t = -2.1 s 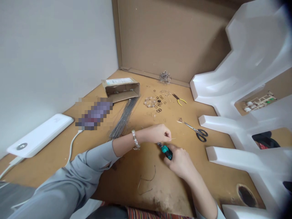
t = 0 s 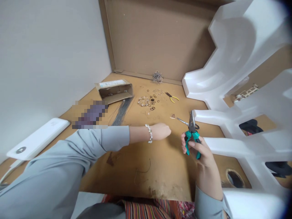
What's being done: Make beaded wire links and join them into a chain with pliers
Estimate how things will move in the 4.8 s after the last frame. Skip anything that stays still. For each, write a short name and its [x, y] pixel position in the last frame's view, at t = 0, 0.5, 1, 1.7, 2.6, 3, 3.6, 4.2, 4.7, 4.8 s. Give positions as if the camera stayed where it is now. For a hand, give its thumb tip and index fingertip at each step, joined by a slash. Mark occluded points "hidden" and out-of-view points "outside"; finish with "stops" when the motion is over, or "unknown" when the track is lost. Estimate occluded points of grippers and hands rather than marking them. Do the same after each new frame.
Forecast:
teal-handled pliers: [192, 134] [194, 134] [194, 133] [175, 136] [172, 136] [171, 136] [172, 136] [170, 136] stops
thin silver wire lengths: hidden hidden [165, 115] [163, 117] [163, 133] [163, 132] [164, 133] [163, 132] [165, 129] [167, 127]
left hand: [164, 134]/[163, 137] [162, 130]/[163, 132] [162, 126]/[161, 127] [161, 126]/[159, 128] [162, 136]/[166, 138] [162, 137]/[166, 139] [161, 137]/[165, 140] [159, 136]/[162, 139] [157, 136]/[158, 138] [157, 136]/[157, 138]
right hand: [188, 143]/[183, 137] [190, 142]/[184, 136] [191, 141]/[185, 134] [174, 143]/[169, 136] [173, 145]/[166, 140] [172, 145]/[167, 142] [172, 145]/[167, 142] [169, 144]/[167, 142] stops

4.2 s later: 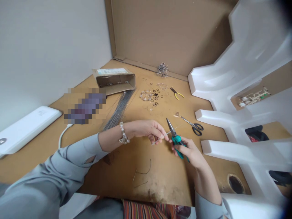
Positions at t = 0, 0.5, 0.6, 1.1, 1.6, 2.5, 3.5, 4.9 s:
teal-handled pliers: [176, 138] [172, 137] [172, 137] [177, 135] [166, 142] [185, 136] [184, 133] [184, 133]
thin silver wire lengths: [169, 133] [170, 129] [172, 128] [166, 126] [165, 126] [160, 113] [170, 137] [168, 119]
left hand: [165, 138]/[168, 141] [161, 138]/[162, 139] [162, 138]/[161, 139] [163, 132]/[162, 134] [167, 127]/[166, 130] [162, 113]/[159, 114] [169, 141]/[167, 145] [167, 125]/[166, 128]
right hand: [175, 147]/[171, 144] [172, 146]/[169, 144] [172, 145]/[170, 144] [177, 143]/[177, 143] [167, 149]/[166, 148] [184, 143]/[183, 142] [173, 137]/[175, 132] [181, 138]/[179, 132]

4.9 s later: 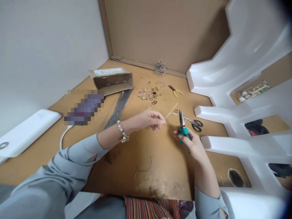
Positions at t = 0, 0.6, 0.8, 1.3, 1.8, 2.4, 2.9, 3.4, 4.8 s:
teal-handled pliers: [183, 130] [177, 135] [177, 135] [177, 135] [177, 135] [175, 132] [179, 129] [176, 128] [180, 128]
thin silver wire lengths: [167, 117] [164, 132] [164, 133] [164, 134] [164, 133] [164, 131] [162, 130] [163, 129] [147, 110]
left hand: [166, 123]/[164, 126] [166, 134]/[166, 137] [166, 135]/[166, 138] [166, 135]/[167, 138] [165, 135]/[166, 138] [163, 132]/[163, 136] [165, 131]/[163, 134] [167, 130]/[163, 132] [145, 110]/[144, 114]
right hand: [180, 135]/[178, 129] [176, 141]/[169, 135] [176, 142]/[170, 136] [175, 142]/[170, 137] [175, 142]/[170, 138] [174, 139]/[174, 140] [179, 133]/[181, 131] [176, 130]/[180, 126] [177, 130]/[182, 126]

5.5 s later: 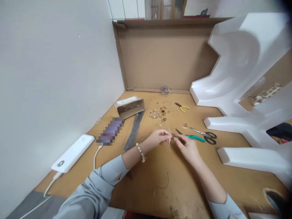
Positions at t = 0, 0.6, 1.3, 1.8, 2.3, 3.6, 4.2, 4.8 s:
thin silver wire lengths: [170, 137] [171, 138] [173, 139] [170, 144] stops
left hand: [172, 138]/[170, 138] [174, 142]/[171, 141] [174, 144]/[169, 149] [151, 131]/[149, 136] [140, 127]/[139, 127] [140, 121]/[140, 121] [136, 121]/[137, 121] [126, 126]/[126, 126]
right hand: [175, 138]/[174, 138] [171, 145]/[171, 148] [175, 149]/[175, 151] [174, 151]/[175, 153] stops

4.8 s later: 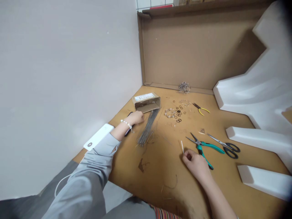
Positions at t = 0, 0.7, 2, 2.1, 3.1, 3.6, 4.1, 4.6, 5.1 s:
thin silver wire lengths: [182, 148] [183, 148] [183, 147] [181, 147] [180, 145] [184, 142] [192, 151] [190, 149] [192, 138]
long thin silver wire: [144, 119] [147, 120] [165, 116] [165, 115] [178, 130] [179, 129] [177, 143] [167, 138] [184, 134]
left hand: [142, 122]/[142, 122] [148, 121]/[146, 122] [166, 119]/[165, 119] [167, 118]/[165, 119] [182, 135]/[177, 135] [182, 137]/[178, 140] [185, 151]/[184, 154] [185, 147]/[180, 149] [185, 135]/[183, 138]
right hand: [186, 156]/[186, 159] [186, 157]/[186, 160] [186, 155]/[185, 157] [185, 156]/[185, 158] [181, 150]/[177, 151] [186, 151]/[183, 153] [196, 155]/[193, 159] [197, 153]/[193, 157] [201, 147]/[201, 150]

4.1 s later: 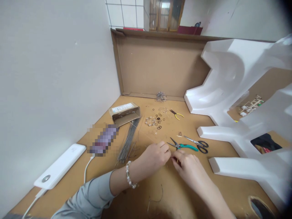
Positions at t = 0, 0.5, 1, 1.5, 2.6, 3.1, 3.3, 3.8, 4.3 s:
thin silver wire lengths: [172, 155] [170, 153] [170, 142] [170, 139] [169, 143] [169, 144] [169, 144] [170, 146] [168, 153]
long thin silver wire: [157, 150] [148, 147] [163, 140] [164, 135] hidden hidden hidden hidden hidden
left hand: [165, 156]/[165, 159] [165, 152]/[161, 156] [163, 141]/[163, 144] [163, 134]/[161, 137] [163, 134]/[163, 137] [164, 135]/[164, 138] [165, 136]/[165, 139] [165, 136]/[166, 142] [166, 136]/[167, 142]
right hand: [175, 158]/[173, 163] [176, 156]/[174, 161] [178, 149]/[179, 152] [176, 148]/[177, 150] [178, 145]/[179, 146] [173, 148]/[173, 148] [173, 148]/[173, 147] [172, 149]/[175, 149] [169, 154]/[172, 152]

